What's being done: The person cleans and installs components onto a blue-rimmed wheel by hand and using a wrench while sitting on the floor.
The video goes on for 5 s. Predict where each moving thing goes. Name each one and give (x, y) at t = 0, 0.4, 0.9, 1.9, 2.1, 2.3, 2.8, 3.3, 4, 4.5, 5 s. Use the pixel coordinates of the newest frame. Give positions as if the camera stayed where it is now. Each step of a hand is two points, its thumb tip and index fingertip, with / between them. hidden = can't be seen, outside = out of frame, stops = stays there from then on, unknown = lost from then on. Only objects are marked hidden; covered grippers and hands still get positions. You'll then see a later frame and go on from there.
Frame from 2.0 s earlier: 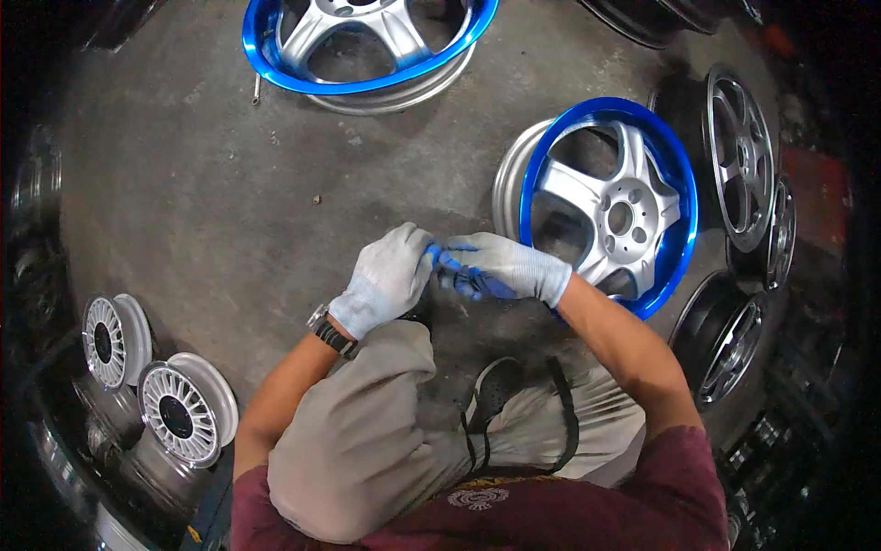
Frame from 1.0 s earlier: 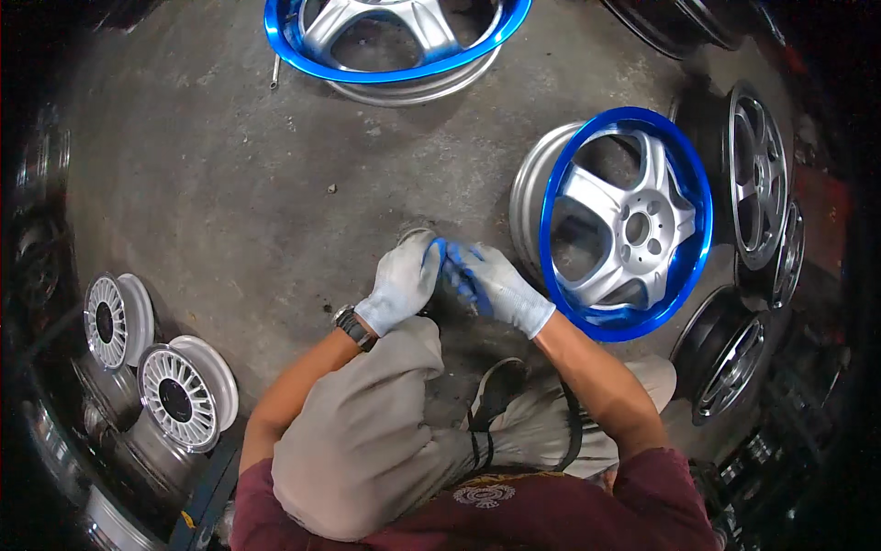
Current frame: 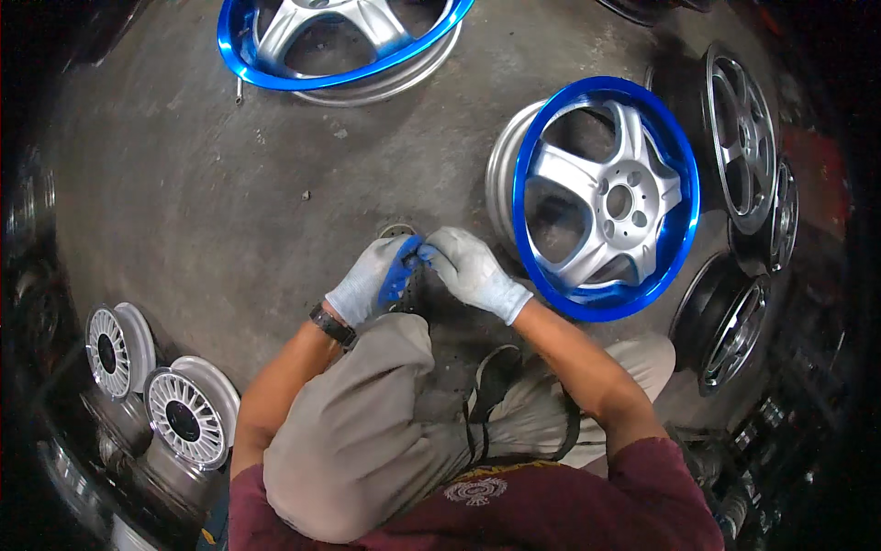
metal valve stem: (420, 248) (433, 236) (431, 232) (438, 232) (432, 233) (434, 235) (418, 234) (424, 231) hidden hidden hidden
left hand: (410, 240)/(421, 250) (419, 240)/(409, 229) (420, 238)/(413, 233) (430, 238)/(423, 234) (419, 228)/(418, 232) (423, 231)/(420, 233) (410, 234)/(413, 244) (410, 229)/(420, 235) (423, 220)/(426, 187) (410, 227)/(401, 206) (260, 125)/(239, 117)
right hand: (428, 253)/(427, 241) (440, 225)/(428, 253) (436, 222)/(424, 237) (453, 222)/(445, 252) (450, 235)/(452, 232) (443, 245)/(444, 231) (436, 228)/(418, 261) (439, 221)/(429, 244) (471, 210)/(467, 232) (432, 212)/(433, 237) (439, 231)/(447, 215)

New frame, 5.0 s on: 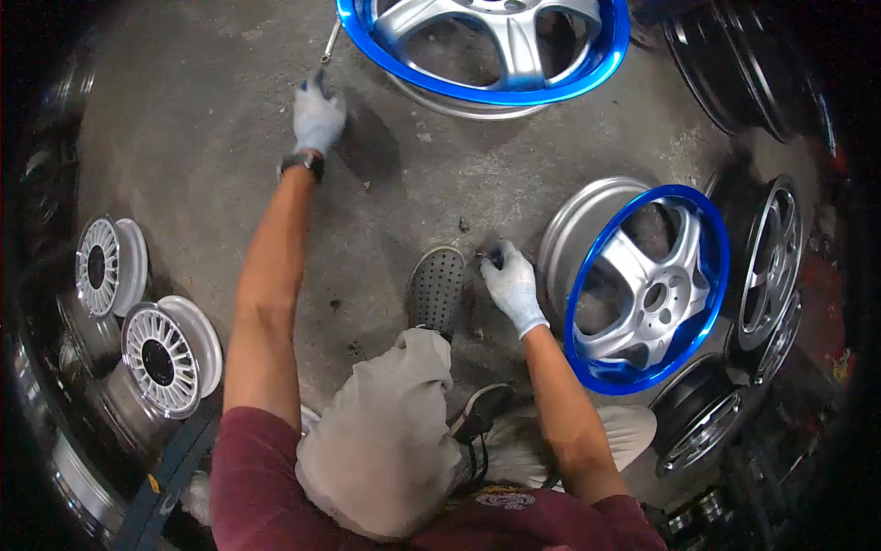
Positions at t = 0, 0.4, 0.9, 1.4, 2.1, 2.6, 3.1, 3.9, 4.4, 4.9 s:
small silver wrench: (332, 40) (335, 48) (344, 141) (517, 265) (528, 245) (530, 237) (527, 238) (517, 254) (496, 260) (490, 257)
metal valve stem: hidden (507, 211) (507, 211) (507, 211) (498, 200) (508, 217) (500, 217) (493, 244) (475, 256) (474, 248)
left hand: (338, 90)/(319, 73) (337, 53)/(320, 56) (346, 169)/(343, 180) (490, 302)/(488, 290) (488, 209)/(490, 196) (492, 221)/(494, 203) (480, 221)/(485, 201) (471, 220)/(467, 253) (455, 234)/(446, 267) (453, 236)/(449, 238)
right hand: (484, 262)/(494, 248) (499, 292)/(507, 280) (463, 249)/(466, 241) (506, 267)/(496, 266) (510, 247)/(510, 231) (512, 243)/(516, 224) (499, 247)/(508, 227) (499, 259)/(494, 227) (488, 265)/(479, 241) (480, 272)/(477, 252)

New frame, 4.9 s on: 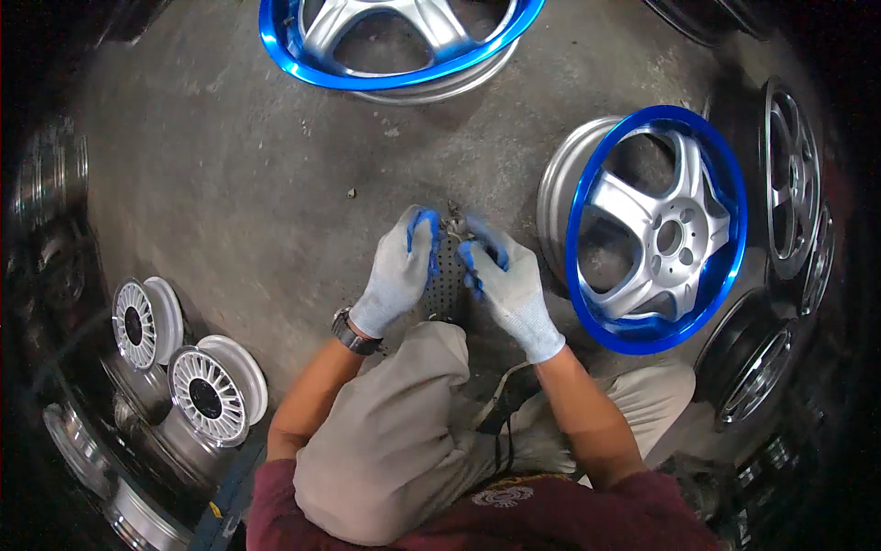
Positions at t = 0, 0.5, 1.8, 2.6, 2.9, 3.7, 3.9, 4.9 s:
small silver wrench: (463, 233) (467, 239) (444, 239) (436, 220) (442, 217) (494, 202) stops
metal valve stem: (447, 227) (449, 227) (438, 241) (431, 214) (429, 203) (442, 218) hidden hidden
left hand: (429, 220)/(432, 223) (434, 227)/(440, 220) (434, 243)/(427, 266) (418, 180)/(410, 204) (411, 183)/(427, 202) (424, 197)/(425, 225) (441, 200)/(443, 225) (475, 217)/(474, 238)
right hand: (467, 250)/(465, 231) (467, 255)/(467, 232) (471, 254)/(449, 242) (443, 229)/(448, 219) (447, 231)/(447, 208) (477, 209)/(482, 218) (459, 213)/(454, 212) (485, 226)/(481, 249)

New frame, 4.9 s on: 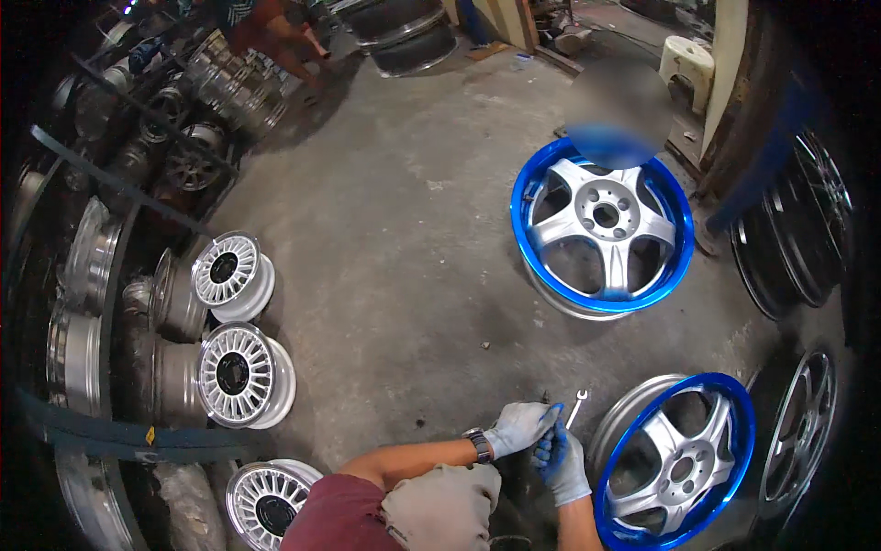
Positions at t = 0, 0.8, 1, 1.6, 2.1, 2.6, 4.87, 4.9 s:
metal valve stem: hidden hidden hidden (552, 412) (542, 439) (551, 433) (547, 424) (544, 423)
left hand: (560, 410)/(546, 424) (542, 393)/(534, 415) (550, 397)/(548, 409) (551, 407)/(547, 420) (532, 436)/(535, 429) (548, 435)/(544, 433) (539, 421)/(531, 434) (539, 422)/(529, 433)
right hand: (560, 419)/(549, 433) (555, 421)/(559, 418) (564, 423)/(569, 421) (551, 421)/(557, 412) (557, 432)/(538, 444) (554, 432)/(543, 441) (549, 427)/(544, 431) (545, 427)/(538, 434)

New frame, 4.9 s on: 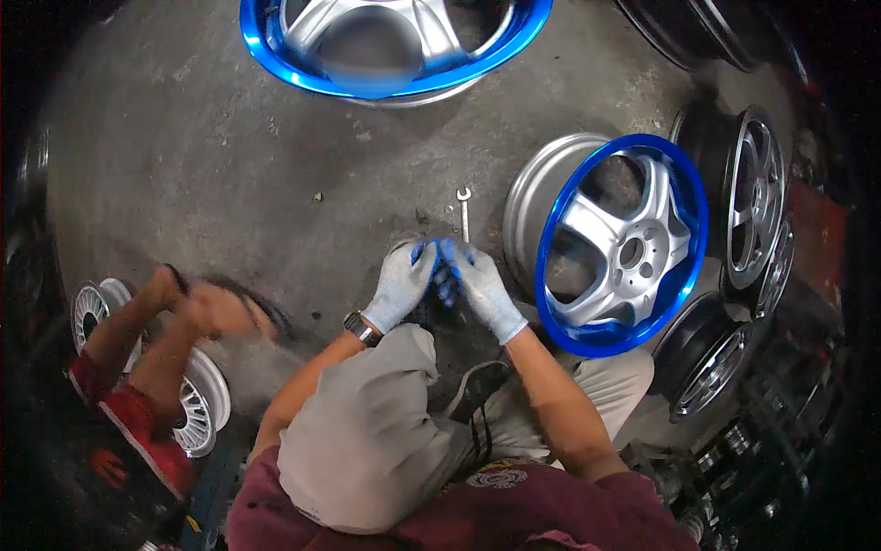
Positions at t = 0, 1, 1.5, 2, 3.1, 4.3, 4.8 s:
metal valve stem: (439, 245) (442, 245) (439, 247) (447, 243) (445, 250) (449, 249) (504, 258)
small metal valve nut: hidden hidden hidden hidden hidden (468, 279) (489, 329)
left hand: (432, 248)/(430, 263) (436, 243)/(431, 256) (431, 245)/(428, 260) (439, 245)/(438, 257) (436, 249)/(429, 250) (440, 252)/(449, 247) (501, 263)/(505, 254)
right hand: (442, 252)/(439, 262) (450, 254)/(451, 247) (447, 250)/(445, 251) (456, 249)/(458, 241) (453, 255)/(445, 255) (474, 285)/(470, 275) (497, 351)/(495, 339)

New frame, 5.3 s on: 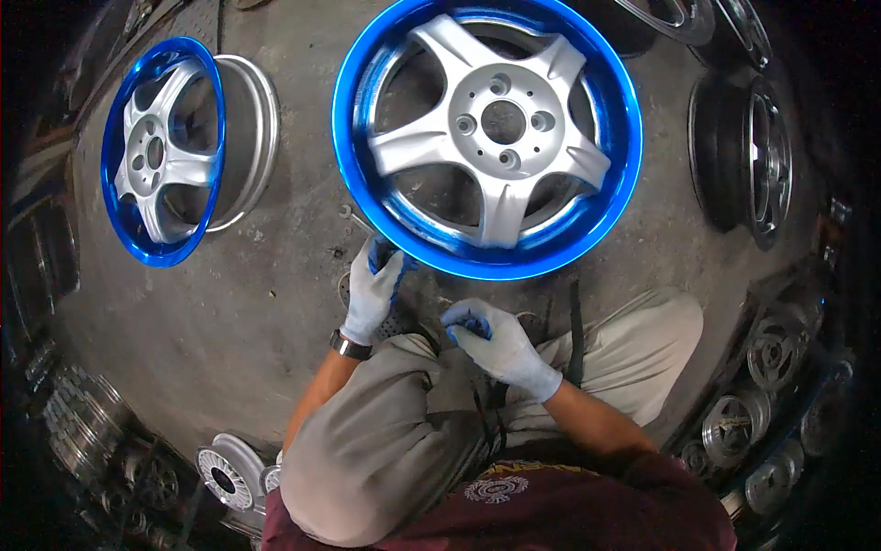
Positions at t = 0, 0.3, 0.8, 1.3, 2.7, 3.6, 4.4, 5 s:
metal valve stem: (412, 232) (418, 228) (428, 221) (429, 217) (434, 216) hidden hidden hidden
small metal valve nut: (445, 303) (443, 302) (447, 233) (431, 215) (438, 214) hidden hidden hidden
left hand: (399, 254)/(402, 238) (407, 246)/(407, 233) (412, 241)/(414, 233) (417, 238)/(419, 228) (421, 241)/(420, 230) (424, 236)/(420, 222) stops
right hand: (455, 330)/(449, 318) (462, 327)/(455, 314) (460, 232)/(458, 221) (438, 208)/(440, 200) (445, 204)/(443, 204) (425, 209)/(450, 228) (438, 209)/(450, 220) (420, 210)/(444, 235)

